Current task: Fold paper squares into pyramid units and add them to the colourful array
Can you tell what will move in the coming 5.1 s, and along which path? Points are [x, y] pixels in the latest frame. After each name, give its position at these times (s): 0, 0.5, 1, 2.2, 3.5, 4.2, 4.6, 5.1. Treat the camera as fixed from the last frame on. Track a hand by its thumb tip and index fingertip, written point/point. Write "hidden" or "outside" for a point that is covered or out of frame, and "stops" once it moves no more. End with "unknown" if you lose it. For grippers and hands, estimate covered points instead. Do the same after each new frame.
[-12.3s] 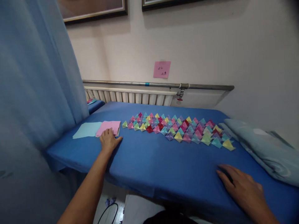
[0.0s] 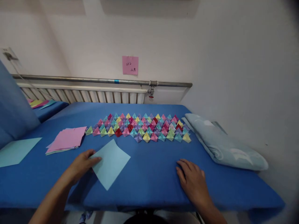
light blue paper square for folding: [110, 163] [139, 174] [140, 176] [145, 186] stops
left hand: [105, 159]/[99, 159] [134, 168]/[129, 164] [133, 166]/[126, 157] [126, 190]/[133, 184] [133, 172]/[129, 182] [135, 173]/[129, 183] [134, 173]/[128, 182] [133, 172]/[127, 181]
right hand: [179, 166]/[176, 162] [179, 168]/[175, 163] [163, 187]/[155, 173] [166, 186]/[157, 182] [162, 171]/[158, 172] [162, 168]/[158, 170] stops

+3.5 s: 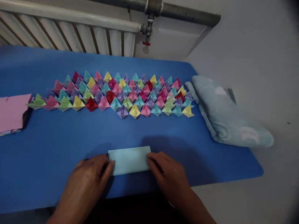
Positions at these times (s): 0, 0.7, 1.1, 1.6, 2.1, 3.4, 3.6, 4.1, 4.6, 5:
left hand: [112, 161]/[107, 171] [115, 161]/[108, 171] [113, 161]/[106, 171] [113, 159]/[105, 170] [114, 161]/[123, 159] [138, 165]/[123, 158] [138, 164]/[123, 159] [113, 169]/[98, 164] [130, 185]/[131, 174] [116, 181]/[125, 175]
right hand: [151, 158]/[146, 157] [151, 155]/[146, 155] [151, 155]/[146, 154] [151, 155]/[146, 155] [151, 155]/[146, 155] [156, 187]/[154, 170] [145, 199]/[143, 175] [142, 194]/[138, 174] [140, 195]/[137, 177] [142, 157]/[139, 143]

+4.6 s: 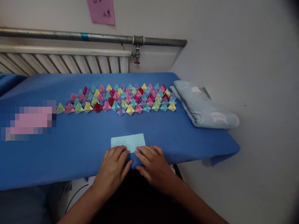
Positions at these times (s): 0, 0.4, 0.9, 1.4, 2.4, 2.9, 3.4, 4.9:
light blue paper square for folding: [128, 143] [127, 147] [127, 155] [126, 150] [125, 148] stops
left hand: [129, 159]/[130, 151] [118, 156]/[124, 153] [125, 169]/[128, 161] [125, 163]/[129, 160] [127, 156]/[125, 159] [128, 154]/[125, 159] [127, 155]/[125, 158] [119, 163]/[133, 158]
right hand: [137, 165]/[133, 153] [137, 140]/[135, 131] [146, 154]/[140, 150] [146, 159]/[142, 157] [146, 154]/[145, 156] [146, 154]/[146, 156] [147, 154]/[146, 156] [144, 166]/[140, 156]

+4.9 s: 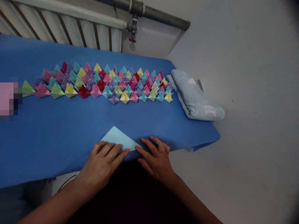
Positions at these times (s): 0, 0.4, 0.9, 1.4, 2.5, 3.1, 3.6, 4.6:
light blue paper square for folding: [119, 139] [118, 141] [120, 146] [128, 170] [124, 148] [122, 146] [122, 143] [121, 142]
left hand: [114, 156]/[130, 149] [103, 164]/[119, 154] [117, 161]/[121, 157] [118, 170]/[121, 168] [119, 158]/[124, 154] [120, 159]/[123, 157] [120, 153]/[121, 155] [120, 149]/[119, 154]
right hand: [140, 157]/[137, 147] [141, 157]/[137, 147] [140, 157]/[135, 156] [138, 168]/[138, 151] [139, 159]/[130, 151] [140, 149]/[137, 149] [140, 145]/[138, 147] [139, 143]/[139, 146]

